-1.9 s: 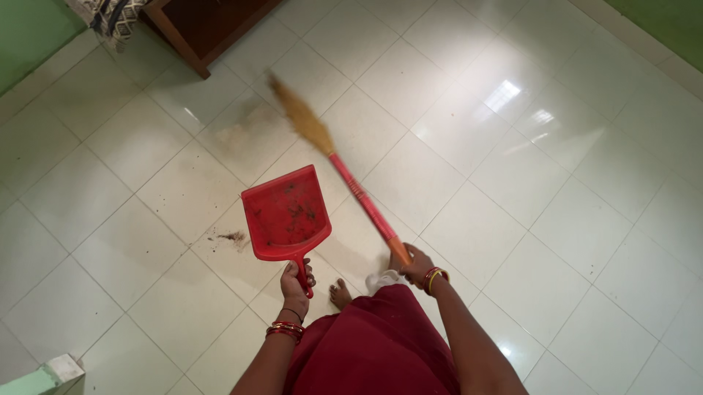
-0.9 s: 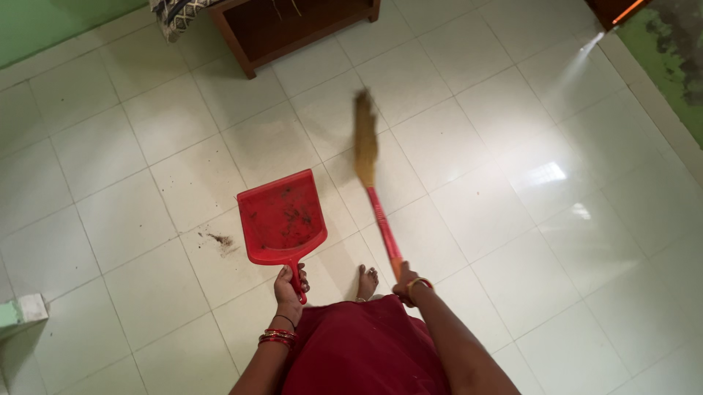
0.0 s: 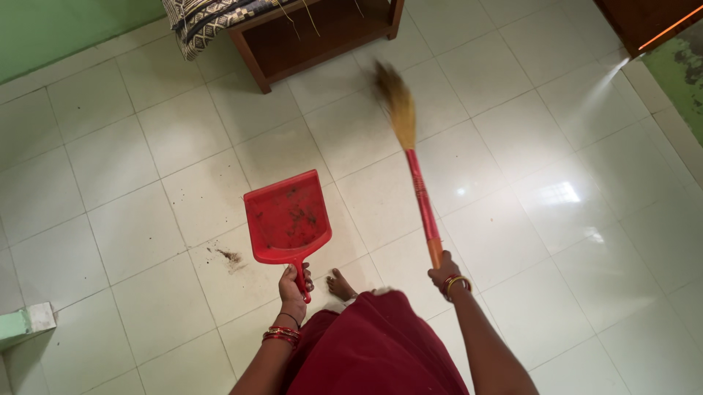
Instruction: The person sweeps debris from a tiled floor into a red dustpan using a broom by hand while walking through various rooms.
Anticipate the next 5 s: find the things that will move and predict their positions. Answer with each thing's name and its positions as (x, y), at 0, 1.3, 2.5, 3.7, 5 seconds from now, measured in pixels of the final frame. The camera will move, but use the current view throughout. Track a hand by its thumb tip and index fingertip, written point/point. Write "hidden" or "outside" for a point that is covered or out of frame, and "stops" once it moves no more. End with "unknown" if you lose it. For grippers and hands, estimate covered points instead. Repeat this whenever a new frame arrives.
red plastic dustpan: (288, 219) (297, 159) (288, 206) (268, 308) (239, 254)
grass broom with red handle: (414, 167) (366, 60) (377, 109) (330, 202) (227, 128)
left hand: (292, 264)/(306, 264) (320, 192)/(332, 188) (318, 241)/(331, 234) (305, 331)/(319, 317) (281, 263)/(291, 250)
right hand: (431, 274)/(442, 254) (384, 111)/(393, 91) (429, 176)/(425, 151) (371, 257)/(368, 238) (299, 146)/(293, 142)

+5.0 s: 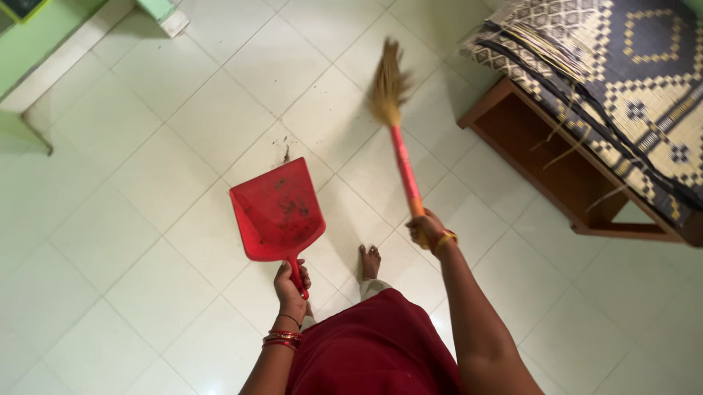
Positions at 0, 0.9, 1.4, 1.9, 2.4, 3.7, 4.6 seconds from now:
red plastic dustpan: (278, 214) (273, 269) (272, 308) (286, 348) (280, 382) (393, 377) (363, 370)
grass broom with red handle: (399, 143) (362, 197) (402, 208) (375, 246) (383, 186) (469, 234) (364, 248)
left hand: (284, 259)/(300, 262) (292, 312)/(309, 309) (297, 348)/(312, 342) (314, 385)/(328, 377) outside (438, 394)/(444, 380) (409, 390)/(416, 375)
right hand: (408, 224)/(411, 212) (365, 267)/(370, 270) (404, 276)/(410, 270) (398, 304)/(402, 305) (457, 266)/(454, 255) (567, 234)/(574, 216) (469, 254)/(476, 242)

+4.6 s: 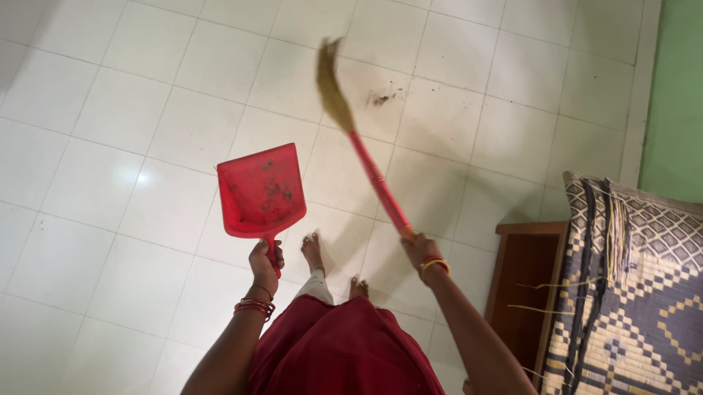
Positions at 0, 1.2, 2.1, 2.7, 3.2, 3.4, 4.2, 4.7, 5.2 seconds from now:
red plastic dustpan: (263, 194) (242, 139) (260, 78) (287, 38) (289, 9) outside outside outside outside
grass broom with red handle: (360, 148) (410, 106) (339, 76) (428, 35) (330, 11) (318, 26) outside outside outside
left hand: (264, 241)/(278, 243) (233, 180)/(247, 188) (255, 118)/(269, 126) (285, 77)/(298, 84) (283, 45)/(296, 54) (272, 25)/(286, 34) outside outside outside
right hand: (404, 238)/(415, 244) (408, 199)/(408, 213) (363, 134)/(372, 150) (426, 111)/(438, 124) (364, 69)/(379, 75) (341, 59)/(355, 67) (359, 16)/(368, 35) outside outside

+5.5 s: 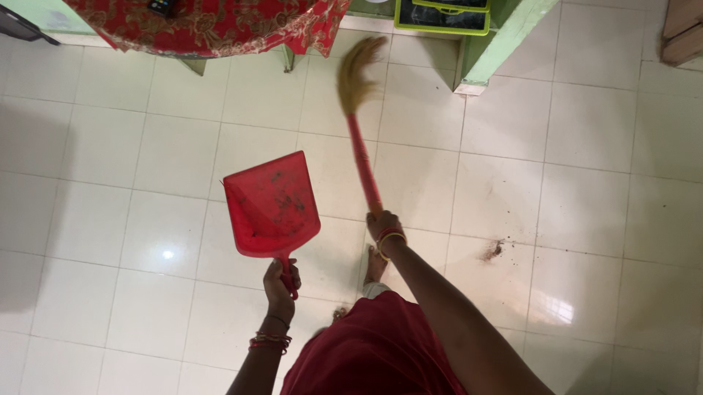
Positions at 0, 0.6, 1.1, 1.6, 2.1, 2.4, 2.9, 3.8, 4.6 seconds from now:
red plastic dustpan: (272, 208) (282, 166) (259, 144) (260, 135) (259, 152) (267, 158) (321, 181) (380, 199) (419, 155)
grass broom with red handle: (355, 132) (373, 122) (421, 134) (329, 136) (347, 183) (415, 215) (432, 220) (510, 255) (463, 221)
left hand: (276, 259)/(293, 261) (281, 218)/(297, 222) (243, 193)/(257, 203) (239, 179)/(253, 191) (236, 194)/(249, 206) (243, 199)/(255, 212) (288, 215)/(298, 230) (347, 232)/(354, 247) (380, 182)/(385, 198)
right hand: (371, 211)/(382, 221) (384, 174)/(385, 190) (405, 178)/(398, 187) (323, 241)/(327, 237) (342, 258)/(356, 265) (389, 274)/(396, 283) (392, 305)/(398, 319) (453, 334)/(456, 344) (435, 313)/(437, 321)

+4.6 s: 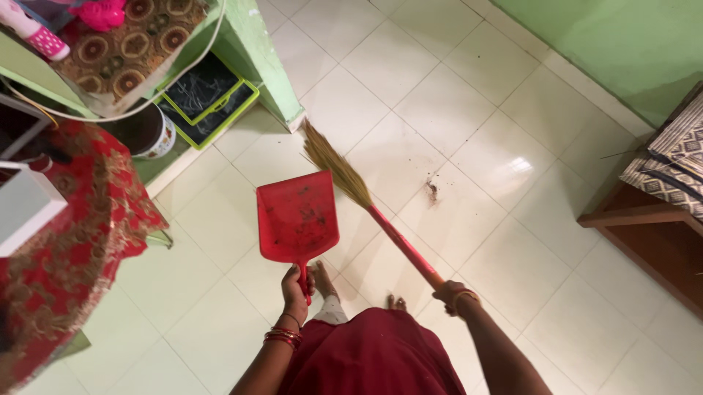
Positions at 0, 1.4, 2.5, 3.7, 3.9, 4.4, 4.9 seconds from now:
red plastic dustpan: (298, 218) (291, 142) (314, 101) (292, 98) (292, 97) (314, 85) (344, 80)
grass broom with red handle: (378, 216) (375, 142) (415, 236) (381, 125) (364, 135) (413, 129) (451, 200)
left hand: (295, 264)/(310, 269) (279, 180)/(291, 190) (281, 123)/(286, 139) (261, 121)/(267, 136) (261, 121)/(267, 136) (280, 107)/(285, 123) (311, 101)/(314, 116)
right hand: (431, 294)/(441, 296) (374, 203)/(376, 218) (348, 240)/(345, 242) (313, 176)/(318, 185) (306, 175)/(308, 183) (337, 186)/(348, 195) (380, 204)/(379, 212)

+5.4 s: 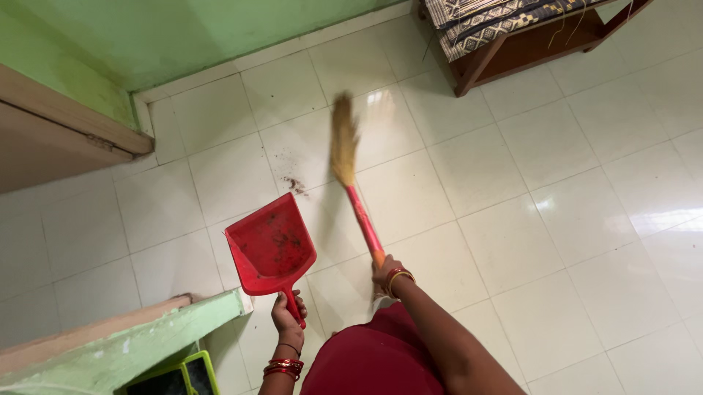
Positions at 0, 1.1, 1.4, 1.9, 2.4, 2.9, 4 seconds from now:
red plastic dustpan: (270, 248) (292, 184) (285, 159) (285, 147) (276, 142) (281, 137) (278, 195)
grass broom with red handle: (354, 197) (404, 135) (371, 120) (435, 96) (410, 56) (333, 88) (294, 100)
left hand: (279, 291)/(296, 292) (295, 225)/(311, 229) (287, 200)/(303, 205) (286, 187)/(302, 192) (292, 179)/(308, 180) (302, 173)/(319, 171) (313, 219)/(326, 210)
right hand: (375, 267)/(389, 264) (408, 207)/(421, 197) (402, 205)/(408, 188) (418, 159)/(425, 156) (413, 114)/(420, 111) (385, 137)/(384, 126) (365, 122)/(360, 112)

